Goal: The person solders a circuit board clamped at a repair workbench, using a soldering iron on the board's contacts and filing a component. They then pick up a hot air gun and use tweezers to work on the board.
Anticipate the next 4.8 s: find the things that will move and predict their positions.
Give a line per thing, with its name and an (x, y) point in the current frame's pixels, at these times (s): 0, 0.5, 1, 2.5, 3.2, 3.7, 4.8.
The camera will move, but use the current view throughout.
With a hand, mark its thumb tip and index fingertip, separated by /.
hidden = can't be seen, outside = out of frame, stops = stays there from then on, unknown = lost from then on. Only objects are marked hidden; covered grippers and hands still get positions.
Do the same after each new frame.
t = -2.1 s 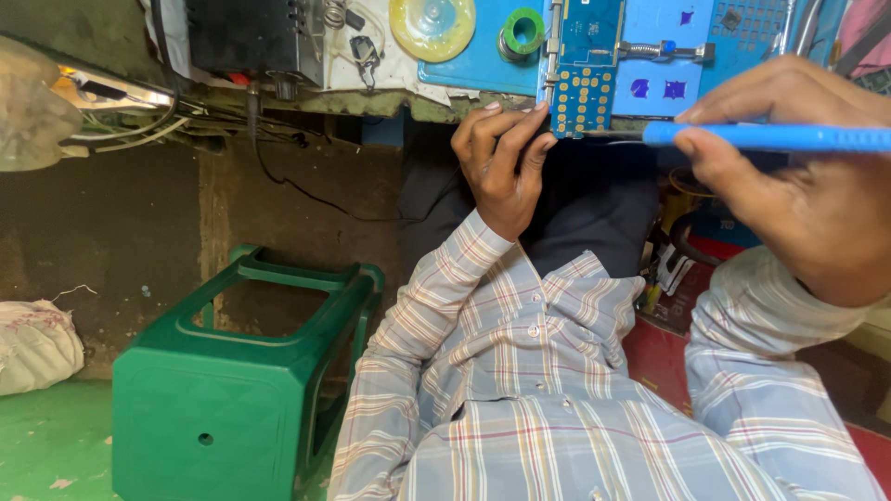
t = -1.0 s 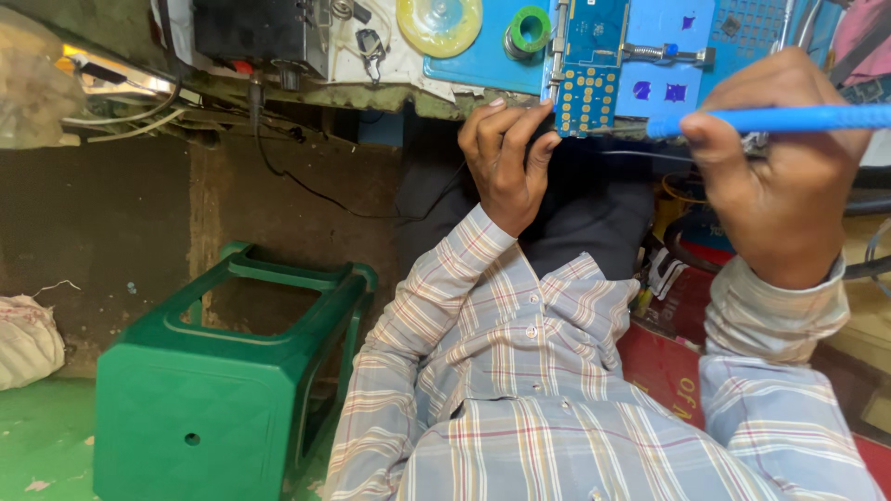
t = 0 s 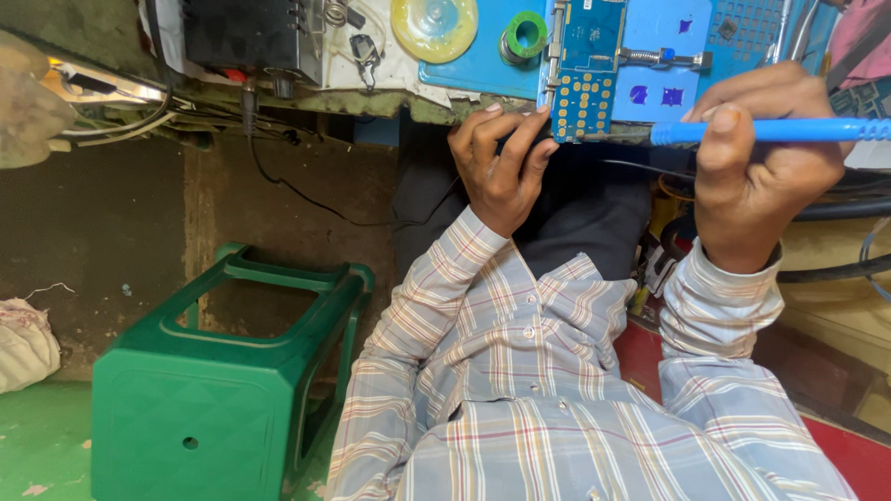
blue soldering iron: (745, 132) (720, 134) (721, 138) (740, 145) (715, 129) (730, 138) (718, 149)
left hand: (557, 142)/(543, 112) (556, 129)/(547, 108) (555, 126)/(545, 105) (557, 131)/(547, 103) (554, 123)/(545, 100) (556, 124)/(547, 101) (563, 149)/(568, 129)
right hand: (719, 106)/(719, 125) (676, 133)/(693, 139) (669, 138)/(689, 138) (715, 119)/(718, 133) (674, 125)/(689, 132) (693, 123)/(700, 133) (670, 143)/(692, 144)

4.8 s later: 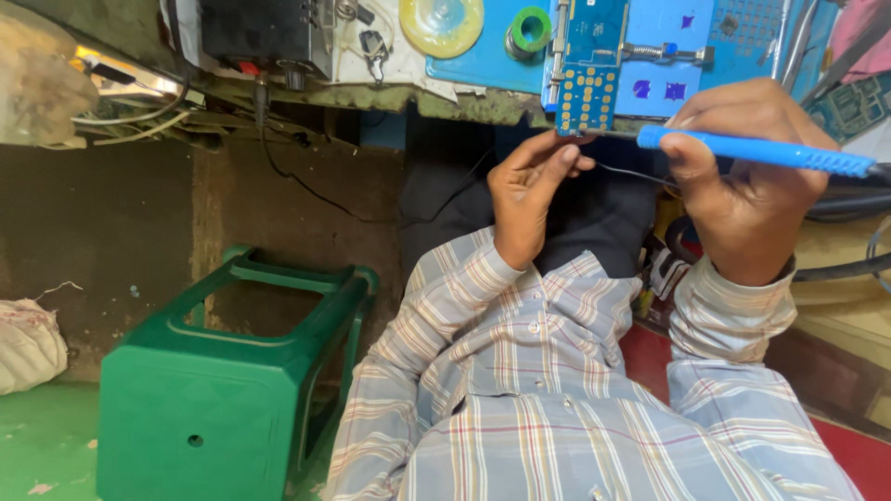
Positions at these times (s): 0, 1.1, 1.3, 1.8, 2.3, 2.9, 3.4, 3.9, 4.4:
blue soldering iron: (721, 146) (705, 156) (705, 159) (711, 150) (710, 153) (737, 159) (736, 210) (714, 220) (730, 225)
left hand: (568, 151)/(572, 131) (575, 143)/(581, 129) (573, 143)/(582, 130) (571, 143)/(579, 132) (572, 143)/(578, 132) (530, 147)/(526, 118) (536, 147)/(536, 123) (532, 139)/(527, 118) (553, 102)/(556, 72)
right hand: (674, 140)/(696, 142) (656, 149)/(682, 147) (658, 148)/(681, 145) (662, 142)/(686, 144) (660, 137)/(683, 143) (726, 143)/(736, 149) (748, 221)/(758, 198) (740, 229)/(734, 209) (764, 236)/(746, 212)

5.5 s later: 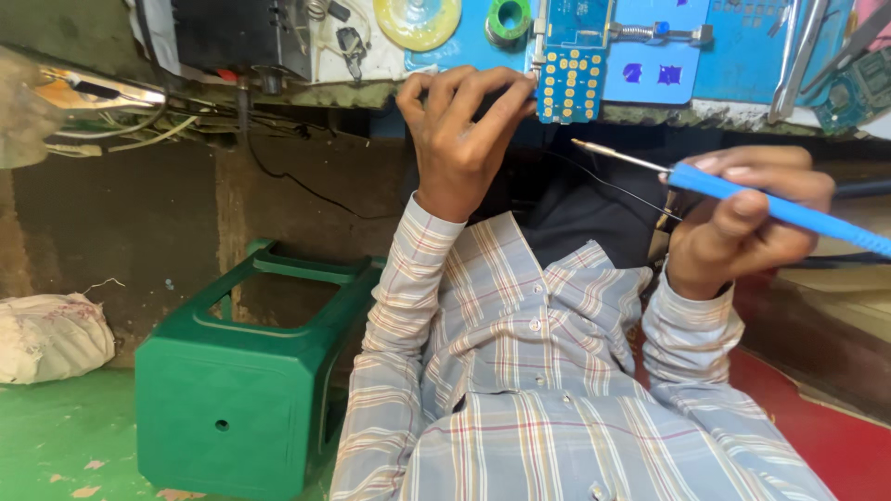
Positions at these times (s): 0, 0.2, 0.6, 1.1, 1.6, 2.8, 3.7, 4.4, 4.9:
blue soldering iron: (731, 193) (717, 168) (725, 137) (723, 132) (693, 128) (716, 108) (717, 116) (793, 128) (741, 95)
circuit board in blue clamp holder: (610, 42) (610, 42) (614, 42) (615, 42) (618, 43) (620, 39) (627, 36) stops
left hand: (531, 102)/(528, 78) (535, 104)/(529, 79) (542, 101)/(535, 79) (546, 98)/(537, 81) (549, 96)/(538, 83) (552, 92)/(542, 80) (556, 87)/(545, 78) (555, 86)/(545, 79) (567, 102)/(550, 81)
right hand: (748, 203)/(750, 173) (716, 160)/(725, 145) (717, 126)/(732, 120) (687, 120)/(712, 119) (626, 123)/(656, 114) (664, 86)/(693, 99) (659, 74)/(684, 110) (856, 121)/(836, 106) (773, 63)/(759, 78)

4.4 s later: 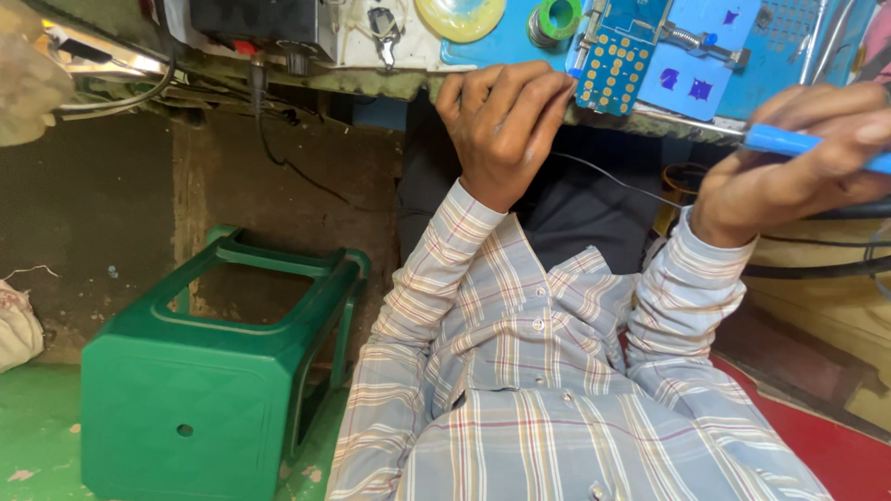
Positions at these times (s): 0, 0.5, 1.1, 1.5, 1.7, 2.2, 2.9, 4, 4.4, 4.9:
blue soldering iron: (794, 145) (752, 110) (751, 110) (753, 109) (748, 95) (752, 54) (765, 86) (746, 84) (742, 79) (753, 74)
left hand: (569, 86)/(562, 78) (580, 104)/(568, 81) (582, 109)/(569, 85) (584, 108)/(570, 85) (585, 98)/(567, 81) (588, 92)/(567, 77) (576, 82)/(558, 70) (582, 85)/(562, 71) stops
right hand: (857, 144)/(830, 127) (791, 83)/(766, 95) (782, 89)/(780, 84) (781, 86)/(774, 85) (770, 54)/(765, 83) outside/(743, 73) (802, 41)/(772, 82) (751, 36)/(742, 76) (737, 40)/(725, 74) (757, 43)/(755, 74)

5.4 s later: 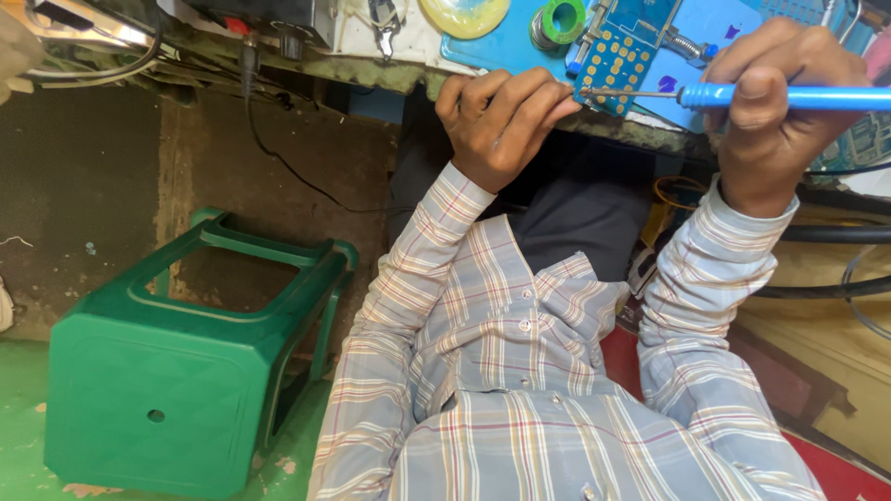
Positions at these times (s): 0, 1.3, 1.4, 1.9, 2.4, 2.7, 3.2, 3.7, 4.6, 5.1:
blue soldering iron: (745, 96) (739, 95) (738, 96) (728, 38) (741, 83) (808, 182) (650, 198) (595, 172) (588, 164) (604, 213)
left hand: (576, 98)/(558, 83) (574, 98)/(557, 84) (573, 98)/(557, 83) (578, 97)/(548, 97) (579, 93)/(550, 92) (555, 113)/(537, 107) (619, 232)/(638, 184) (590, 189)/(599, 182) (590, 180)/(595, 174) (591, 223)/(602, 207)
right hand: (759, 84)/(749, 82) (741, 70)/(736, 87) (737, 68)/(732, 87) (697, 9)/(715, 72) (732, 57)/(726, 85) (842, 205)/(798, 187) (657, 218)/(632, 215) (554, 242)/(538, 240) (708, 223)/(706, 222) (702, 229)/(704, 224)

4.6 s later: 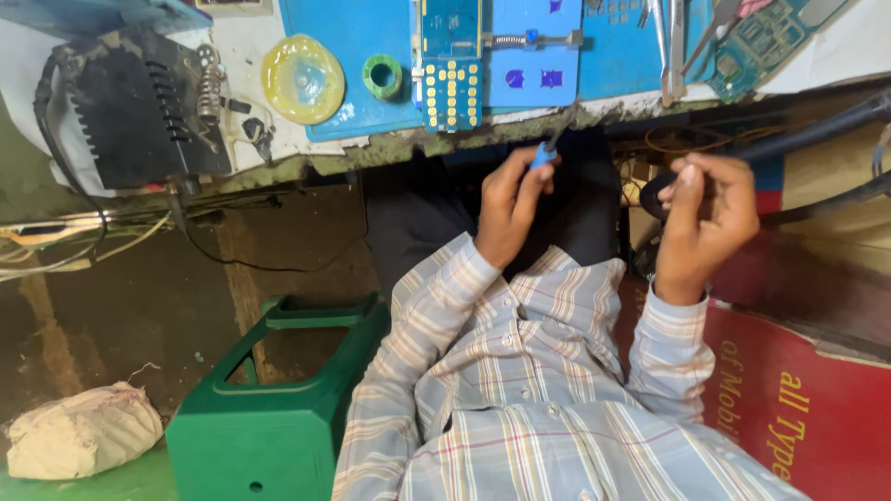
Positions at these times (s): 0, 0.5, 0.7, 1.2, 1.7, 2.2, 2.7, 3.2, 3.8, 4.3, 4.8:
blue soldering iron: (543, 154) (566, 199) (556, 243) (572, 200) (593, 133) (601, 137) (602, 136) (603, 137) hidden hidden hidden
flat metal file: (724, 17) (724, 17) (724, 17) (724, 17) (744, 13) (716, 157) (803, 183) (733, 180) (736, 171) (651, 156) (644, 156)
left hand: (549, 169)/(555, 161) (556, 212)/(562, 193) (547, 251)/(550, 233) (573, 214)/(581, 196) (589, 145)/(596, 136) (600, 145)/(601, 135) (599, 143)/(599, 145) (602, 144)/(603, 138) (608, 142)/(615, 136) (607, 144)/(615, 139) (609, 145)/(622, 136)
right hand: (693, 166)/(692, 166) (686, 175)/(688, 170) (689, 175)/(687, 175) (682, 156)/(678, 158) (716, 25)/(752, 13) (734, 236)/(717, 251) (702, 273)/(695, 277) (705, 279)/(696, 280) (713, 283)/(700, 286) (687, 277)/(678, 277) (690, 276)/(681, 287)

